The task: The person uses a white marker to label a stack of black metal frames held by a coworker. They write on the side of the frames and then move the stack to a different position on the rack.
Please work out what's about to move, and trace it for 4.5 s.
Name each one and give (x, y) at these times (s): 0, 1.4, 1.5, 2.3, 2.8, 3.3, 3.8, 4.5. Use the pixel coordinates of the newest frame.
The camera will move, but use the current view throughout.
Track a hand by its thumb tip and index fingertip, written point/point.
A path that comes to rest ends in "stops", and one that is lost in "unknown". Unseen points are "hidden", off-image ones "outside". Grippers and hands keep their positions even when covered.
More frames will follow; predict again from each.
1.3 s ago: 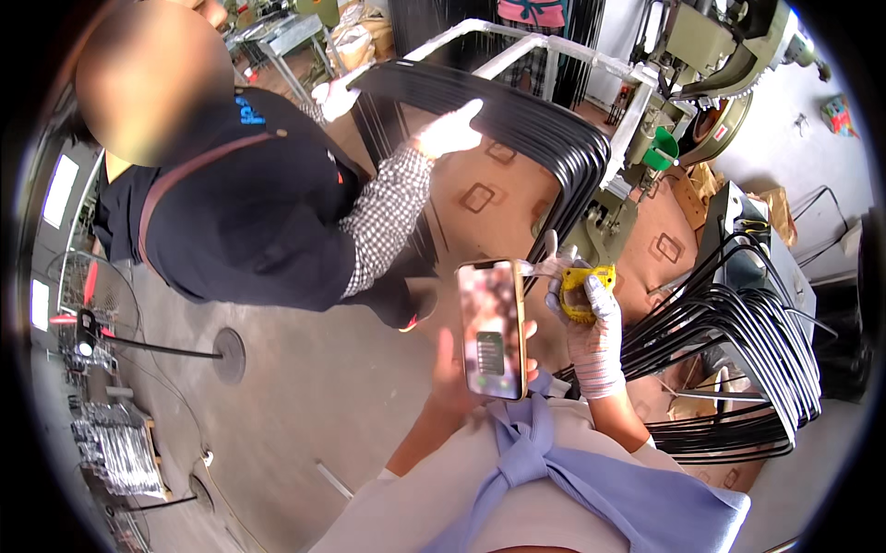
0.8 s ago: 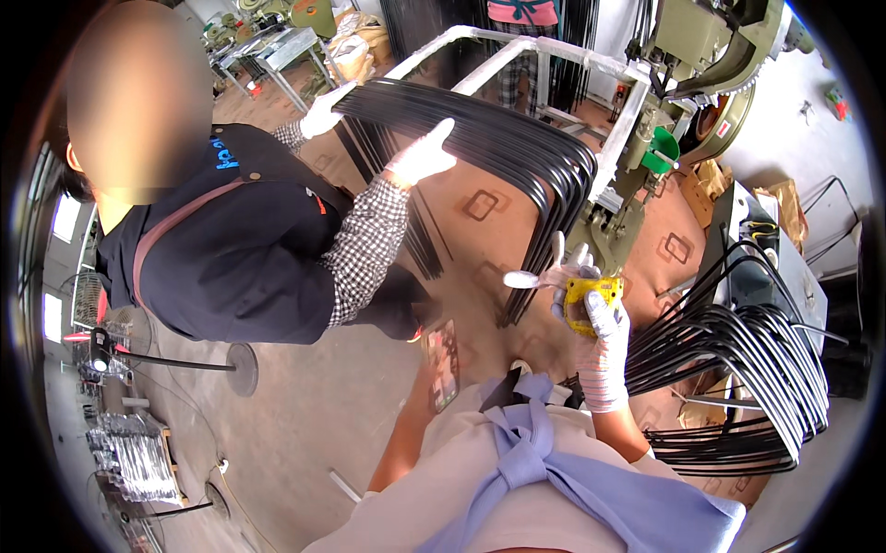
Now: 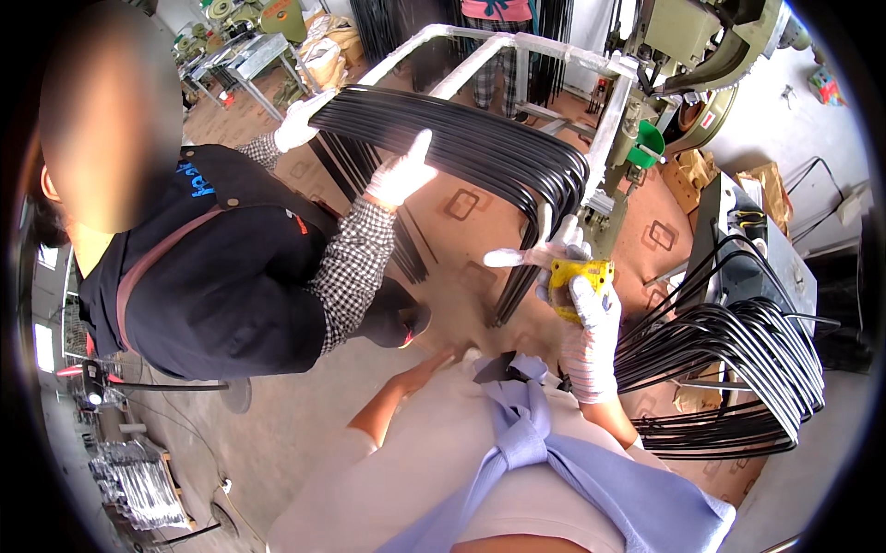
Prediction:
yellow tape measure: (579, 288) (744, 369) (768, 387) (820, 371) (820, 434) (706, 261) (688, 266) (643, 295)
left hand: (447, 376)/(452, 352) (439, 371)/(437, 374) (433, 364)/(436, 369) (487, 380)/(489, 314) outside/(275, 531) (613, 241)/(609, 229) (608, 205)/(608, 206) (615, 272)/(628, 257)
right hand: (579, 283)/(575, 253) (696, 391)/(758, 316) (715, 405)/(787, 323) (736, 414)/(833, 300) unknown

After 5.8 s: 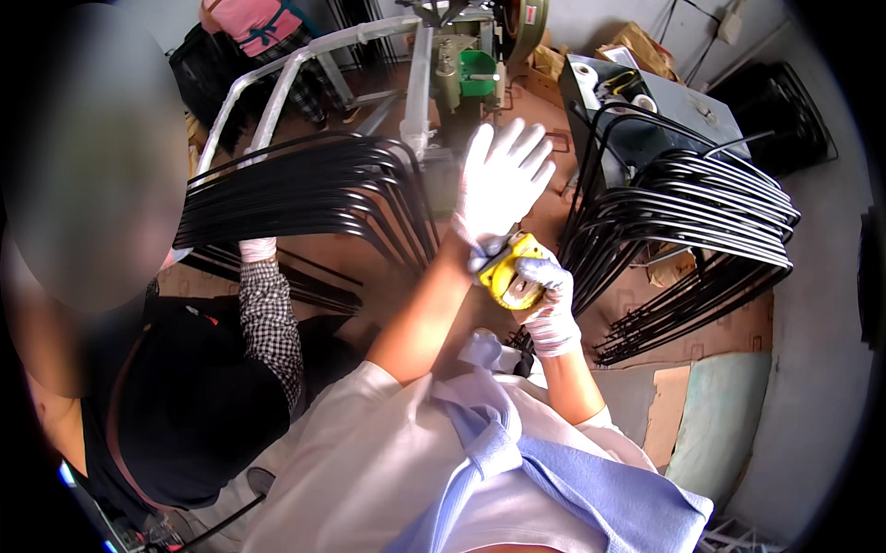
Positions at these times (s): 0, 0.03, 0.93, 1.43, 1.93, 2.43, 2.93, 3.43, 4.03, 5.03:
yellow tape measure: (514, 272) (512, 276) (551, 278) (505, 295) (489, 148) (479, 59) (483, 70) (488, 81) stops
white marker: hidden hidden hidden hidden hidden hidden hidden hidden (387, 175) (346, 157)
stack of black metal frames: (307, 191) (307, 191) (307, 191) (307, 191) (307, 191) (282, 223) (285, 222) (287, 199) stops
left hand: (480, 133)/(522, 121) (475, 132)/(517, 118) (510, 208)/(494, 219) (389, 180)/(375, 174) (375, 140)/(357, 109) (420, 163)/(402, 135) (418, 157)/(400, 137) (412, 142)/(404, 123) (360, 201)/(359, 177) (332, 219)/(319, 214)
right hand: (528, 266)/(503, 244) (526, 271)/(501, 250) (572, 261)/(540, 249) (529, 277)/(496, 262) (484, 138)/(491, 133) (479, 51)/(487, 51) (480, 68)/(502, 66) (490, 79)/(492, 87) (415, 158)/(402, 149) (301, 173)/(307, 187)

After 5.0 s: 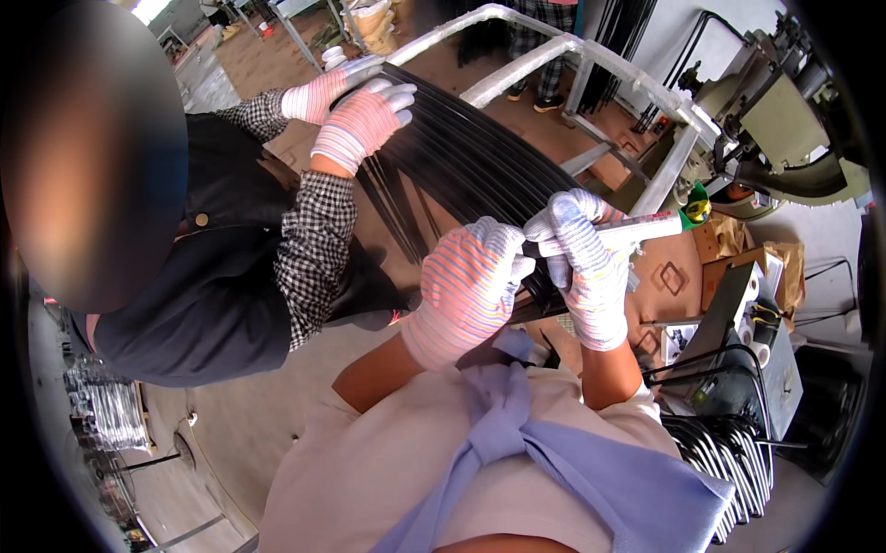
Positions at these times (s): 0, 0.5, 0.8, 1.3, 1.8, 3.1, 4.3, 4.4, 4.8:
white marker: (609, 235) (695, 195) (595, 197) (468, 123) (472, 122) (467, 121) (461, 118) stops
stack of black metal frames: (471, 163) (471, 163) (471, 163) (461, 176) (466, 191) (458, 182) stops
left hand: (522, 261)/(514, 244) (470, 240)/(467, 230) (424, 235)/(436, 229) (479, 200)/(482, 181) (481, 205)/(482, 187) (479, 203)/(478, 184) (475, 201)/(474, 182) stops
right hand: (559, 207)/(543, 222) (698, 165)/(665, 142) (546, 183)/(529, 165) (417, 135)/(414, 136) (433, 144)/(446, 149) (427, 153)/(442, 152) (421, 149)/(431, 149) stops

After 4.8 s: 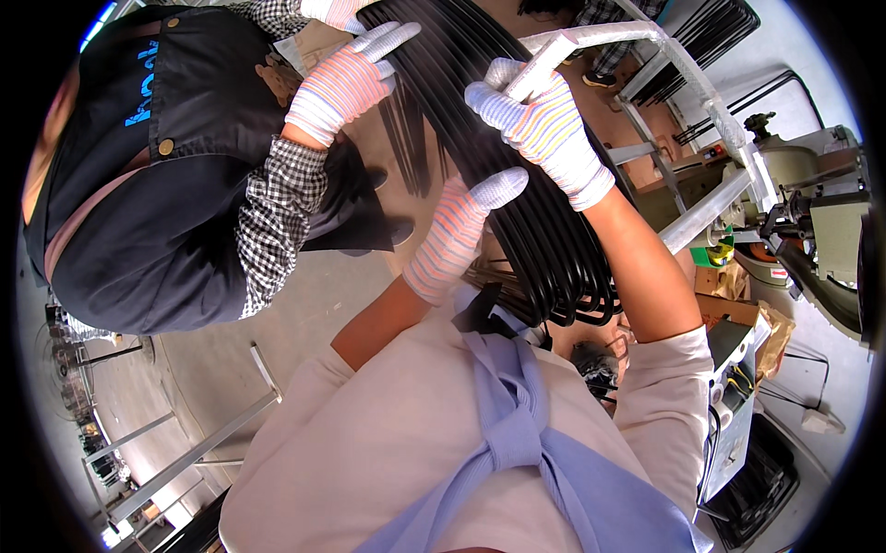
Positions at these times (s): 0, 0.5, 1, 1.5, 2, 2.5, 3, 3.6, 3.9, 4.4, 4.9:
white marker: (533, 73) (527, 69) (525, 65) (523, 64) (525, 62) (524, 61) (520, 61) (534, 52) (525, 60) (549, 72) (549, 69)
stack of black metal frames: (501, 148) (497, 144) (497, 142) (494, 140) (495, 141) (495, 139) (494, 137) (489, 129) (484, 122) (491, 132) (483, 124)
left hand: (514, 179)/(519, 154) (508, 176)/(516, 153) (507, 174)/(511, 150) (510, 174)/(508, 142) (508, 187)/(508, 147) (507, 173)/(510, 145) (509, 182)/(510, 146) (501, 166)/(503, 136) (505, 167)/(510, 141) (530, 176)/(527, 141) (530, 172)/(528, 144)
right hand: (472, 101)/(477, 100) (463, 96)/(479, 100) (463, 93)/(482, 102) (460, 98)/(477, 102) (462, 94)/(480, 100) (462, 92)/(480, 97) (458, 93)/(477, 103) (468, 68)/(473, 80) (460, 83)/(467, 89) (483, 88)/(506, 104) (489, 80)/(505, 92)

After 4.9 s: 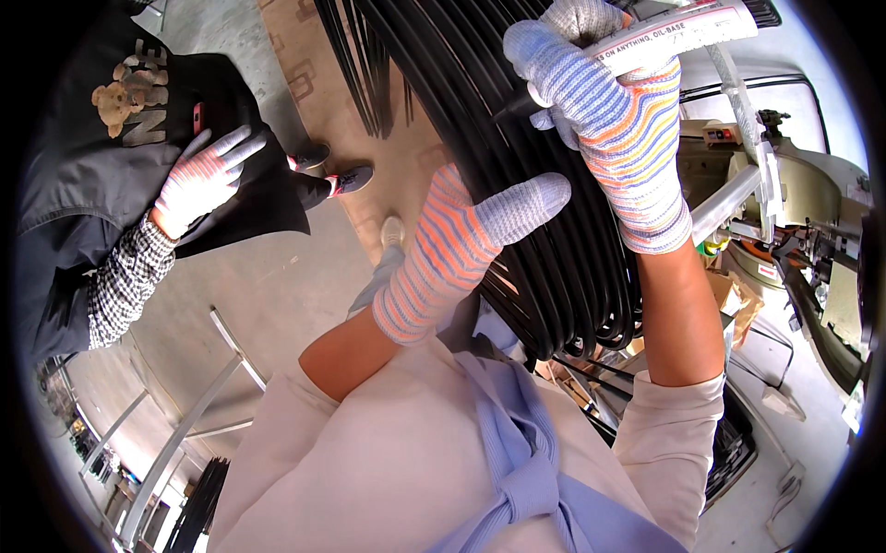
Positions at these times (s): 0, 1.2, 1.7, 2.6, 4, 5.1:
white marker: (637, 51) (616, 32) (616, 36) (623, 37) (640, 39) (697, 46)
stack of black metal frames: (512, 131) (479, 122) (481, 125) (486, 127) (496, 120) (495, 64)
left hand: (559, 194)/(554, 140) (538, 196)/(537, 131) (546, 195)/(539, 134) (550, 198)/(546, 139) (552, 195)/(550, 149) (520, 171)/(527, 140)
right hand: (521, 42)/(549, 69) (484, 36)/(501, 50) (478, 49)/(496, 59) (479, 47)/(500, 63) (568, 15)/(547, 5) (704, 17)/outside

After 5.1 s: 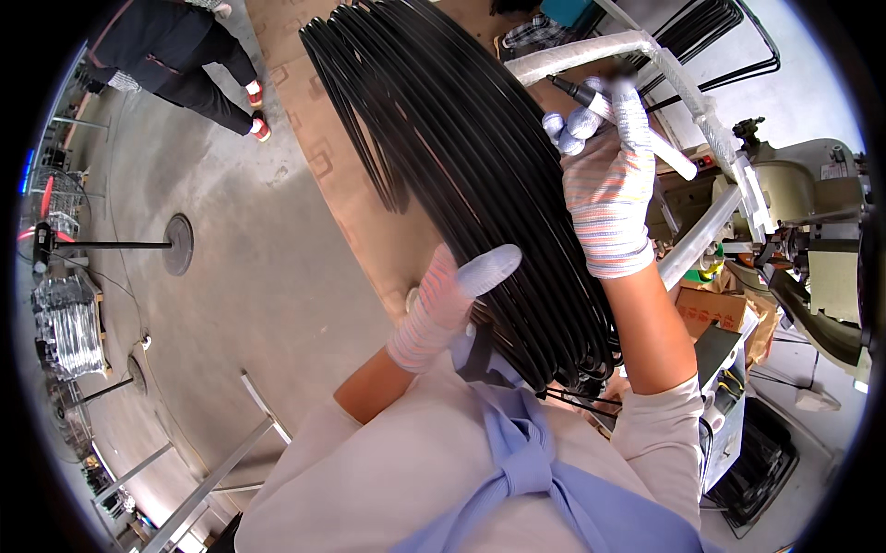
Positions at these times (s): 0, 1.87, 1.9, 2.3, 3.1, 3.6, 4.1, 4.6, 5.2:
white marker: (626, 124) (722, 236) (720, 230) (629, 127) (559, 77) (465, 92) (428, 88) (420, 122) (459, 114)
stack of black metal frames: (485, 180) (452, 115) (451, 111) (437, 83) (423, 64) (424, 62) (418, 51) (420, 67) (430, 87)
left hand: (506, 251)/(513, 226) (371, 50)/(406, 19) (380, 50)/(414, 21) (404, 54)/(439, 33) (413, 27)/(442, 12) (416, 29)/(440, 20) (338, 131)/(357, 118) (384, 37)/(408, 31) (410, 49)/(430, 43)
right hand: (629, 97)/(602, 84) (731, 197)/(694, 172) (724, 186)/(688, 165) (605, 83)/(596, 78) (527, 48)/(548, 49) (457, 92)/(458, 56) (390, 115)/(391, 73) (439, 106)/(430, 65) (455, 98)/(464, 59)

